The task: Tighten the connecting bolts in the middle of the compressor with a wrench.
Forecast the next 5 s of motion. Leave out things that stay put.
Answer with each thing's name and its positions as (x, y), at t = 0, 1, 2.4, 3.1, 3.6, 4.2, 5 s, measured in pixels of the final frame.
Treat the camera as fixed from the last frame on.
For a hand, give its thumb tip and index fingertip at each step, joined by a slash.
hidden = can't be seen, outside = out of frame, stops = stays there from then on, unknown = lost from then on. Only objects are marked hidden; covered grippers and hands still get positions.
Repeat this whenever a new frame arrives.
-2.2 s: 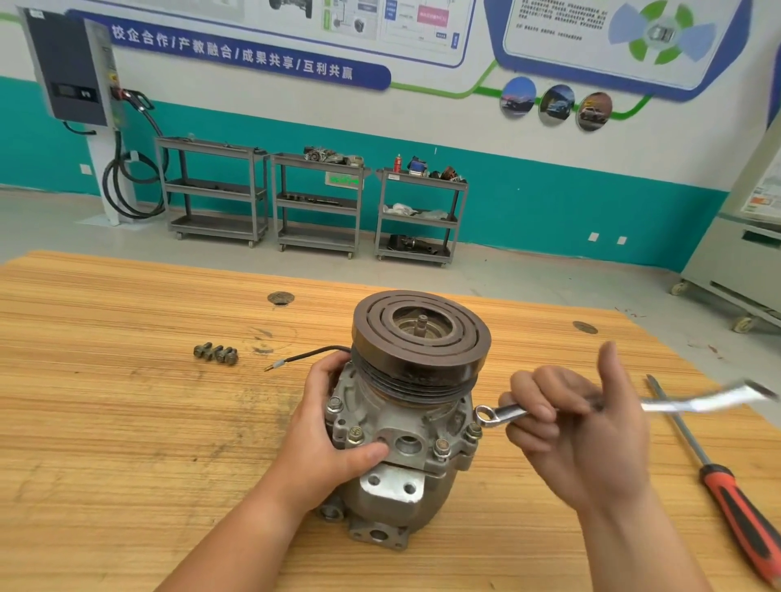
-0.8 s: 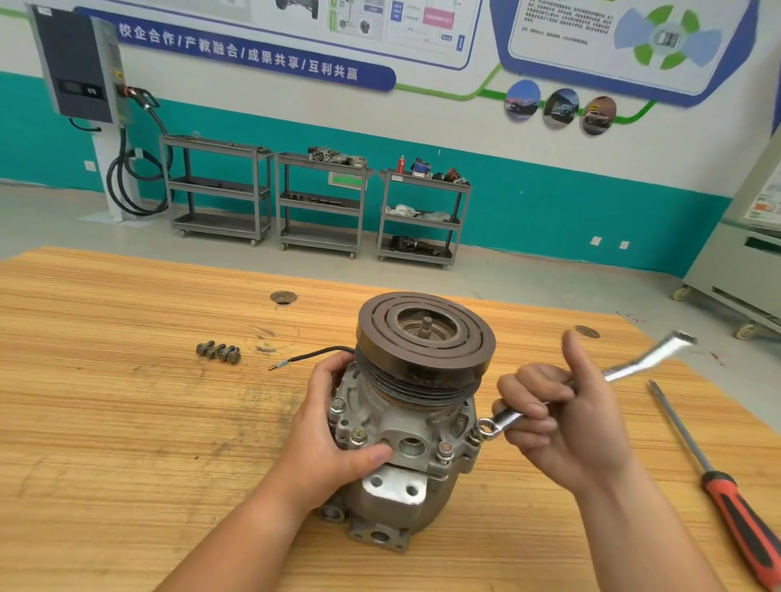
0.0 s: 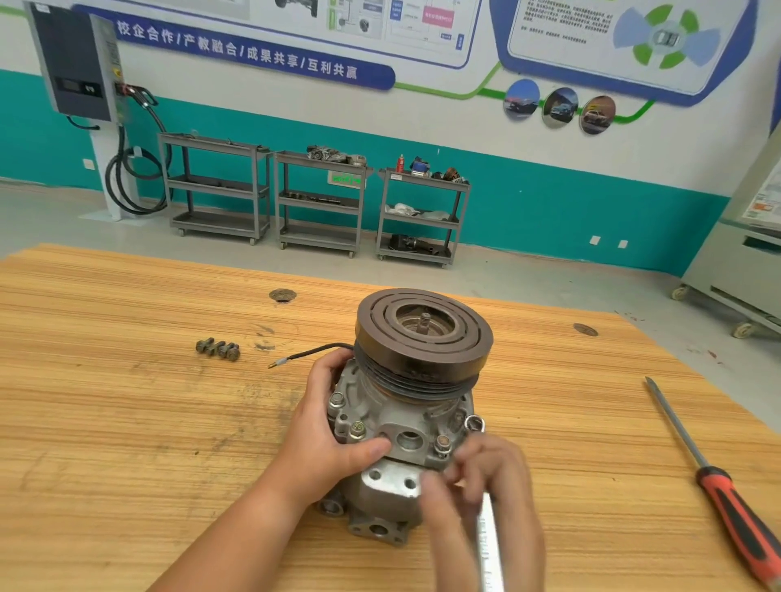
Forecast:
silver offset ring wrench: (484, 519) (573, 376) (572, 386) (573, 502) (602, 386) (526, 342) (551, 370)
right hand: (418, 490)/(442, 509) (552, 315)/(546, 373) (576, 325)/(570, 387) (558, 433)/(562, 499) (597, 325)/(594, 389) (478, 300)/(504, 345) (511, 318)/(533, 367)

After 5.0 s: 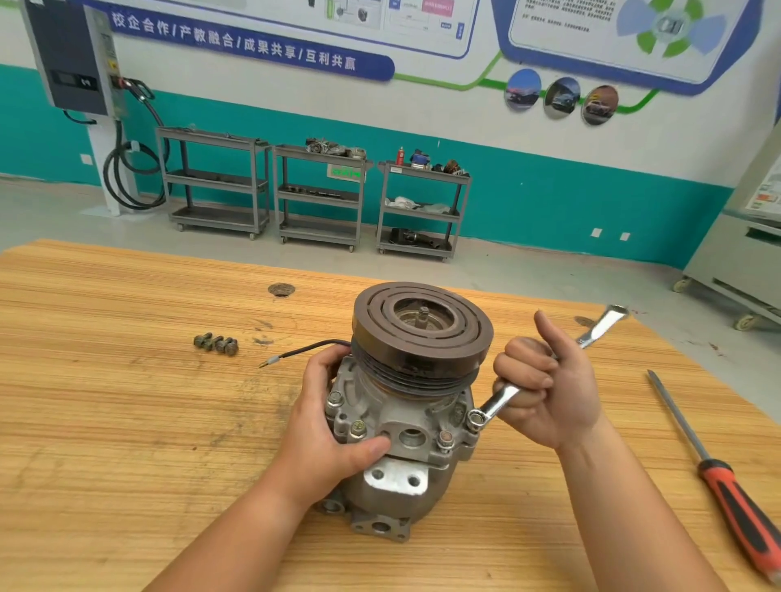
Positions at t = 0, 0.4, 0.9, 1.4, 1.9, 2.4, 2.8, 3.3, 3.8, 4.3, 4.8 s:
silver offset ring wrench: (552, 363) (519, 525) (631, 416) (544, 353) (537, 359) (561, 507) (549, 358) (531, 354) (616, 482) (630, 456) (527, 349)
left hand: (385, 439)/(355, 348) (386, 438)/(354, 351) (388, 441)/(357, 348) (390, 437)/(359, 347) (390, 439)/(358, 345) (397, 446)/(352, 346) (403, 447)/(355, 342) (404, 449)/(352, 347) (407, 453)/(351, 344) (408, 449)/(350, 341) (406, 446)/(350, 345)
right hand: (512, 310)/(533, 360) (467, 495)/(476, 518) (682, 350)/(620, 424) (530, 298)/(527, 356) (533, 300)/(539, 361) (543, 467)/(523, 516) (529, 302)/(529, 358) (493, 310)/(516, 353) (593, 396)/(583, 467) (636, 384)/(606, 459) (483, 314)/(508, 354)

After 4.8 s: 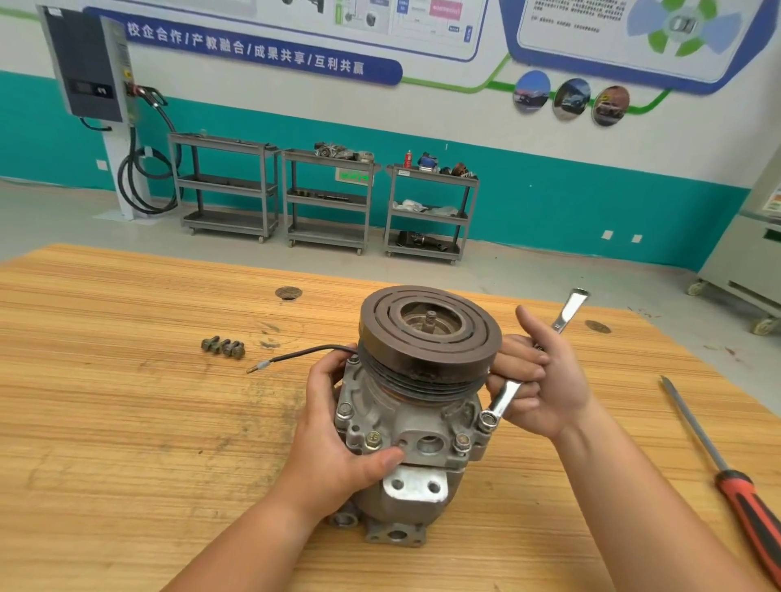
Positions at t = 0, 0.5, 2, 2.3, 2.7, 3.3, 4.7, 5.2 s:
silver offset ring wrench: (536, 355) (543, 512) (616, 423) (553, 521) (598, 379) (543, 367) (539, 364) (624, 498)
right hand: (490, 318)/(516, 359) (507, 446)/(496, 495) (605, 360)/(587, 416) (531, 456)/(507, 495) (594, 323)/(588, 387) (512, 319)/(535, 363) (522, 311)/(546, 366) (665, 442)/(605, 491)

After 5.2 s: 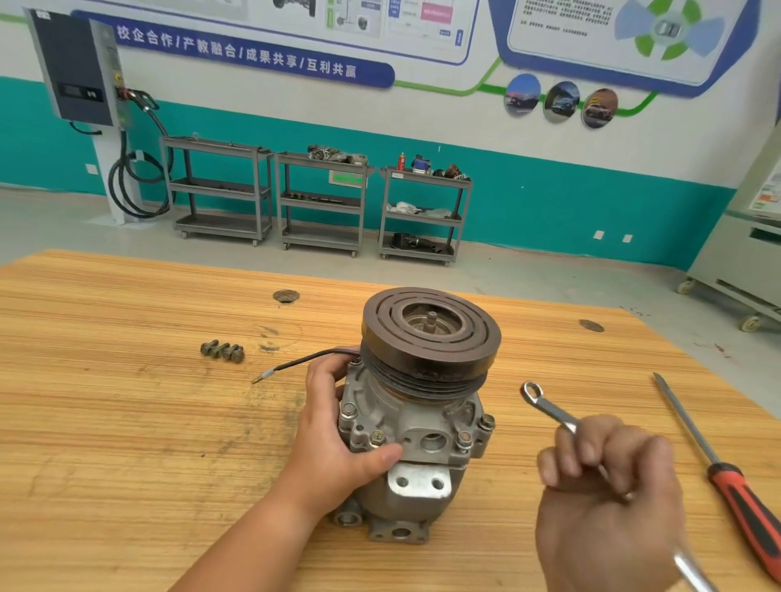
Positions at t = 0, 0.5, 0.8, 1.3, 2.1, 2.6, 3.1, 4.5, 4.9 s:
silver offset ring wrench: (622, 488) (558, 360) (635, 461) (593, 384) (653, 476) (588, 371) (603, 504) (659, 456) (550, 357)
right hand: (661, 433)/(604, 482) (544, 299)/(555, 364) (606, 377)/(590, 444) (590, 326)/(576, 389) (672, 394)/(617, 468) (571, 315)/(570, 376) (581, 424)/(562, 486) (643, 396)/(643, 442) (523, 334)/(552, 355)

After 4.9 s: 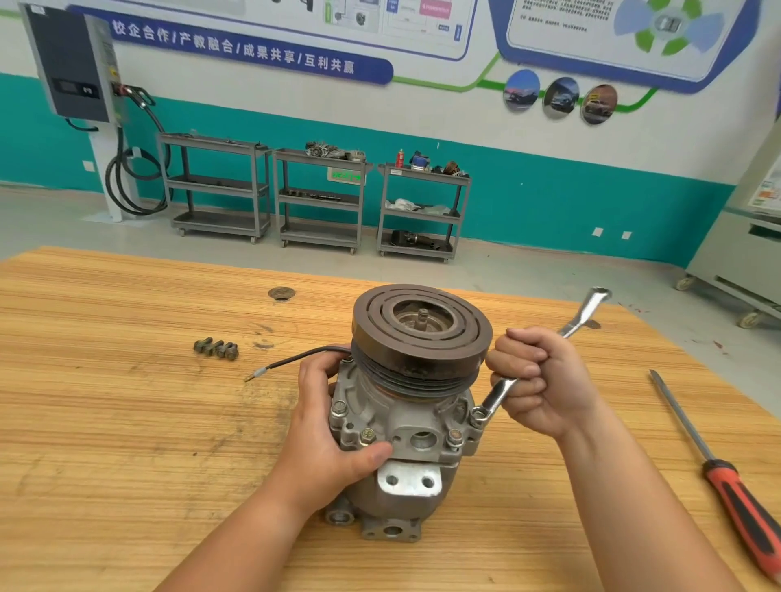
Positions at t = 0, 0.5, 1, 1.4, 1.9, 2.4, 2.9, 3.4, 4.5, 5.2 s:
silver offset ring wrench: (542, 354) (587, 503) (555, 356) (540, 423) (627, 402) (601, 383) (540, 362) (569, 507) (622, 477) (570, 371)
right hand: (514, 331)/(544, 352) (566, 434)/(551, 494) (493, 335)/(526, 356) (481, 433)/(532, 454) (625, 369)/(567, 399) (581, 361)/(603, 389) (494, 335)/(524, 353) (552, 425)/(542, 496) (595, 388)/(582, 455) (549, 321)/(570, 374)

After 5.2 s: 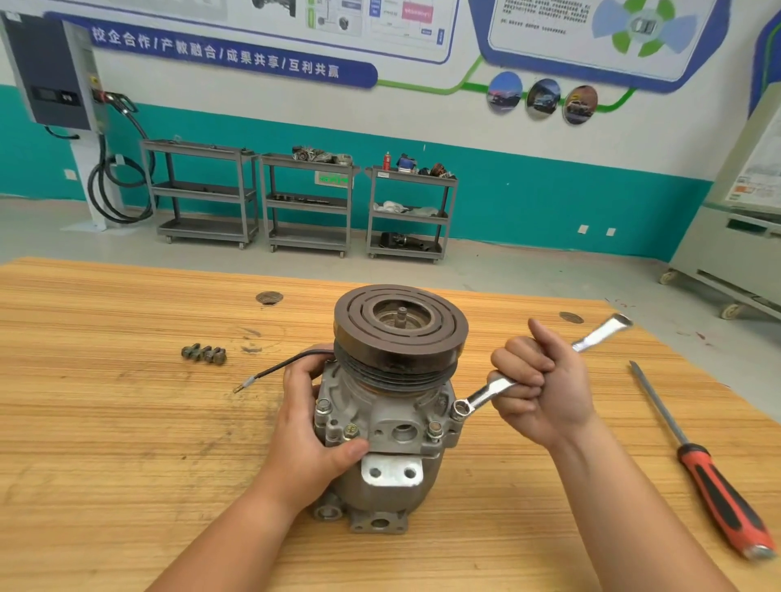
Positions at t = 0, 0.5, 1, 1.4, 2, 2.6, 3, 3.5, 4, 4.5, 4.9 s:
silver offset ring wrench: (544, 363) (519, 506) (550, 377) (515, 354) (515, 490) (533, 361) (511, 354) (523, 483) (559, 360) (514, 355) (565, 394)
right hand: (523, 316)/(546, 366) (544, 432)/(499, 503) (556, 321)/(555, 382) (506, 297)/(519, 351) (447, 494)/(504, 504) (540, 304)/(534, 361) (507, 295)/(512, 349) (519, 424)/(514, 500) (567, 306)/(554, 369) (490, 305)/(505, 350) (574, 337)/(553, 392)

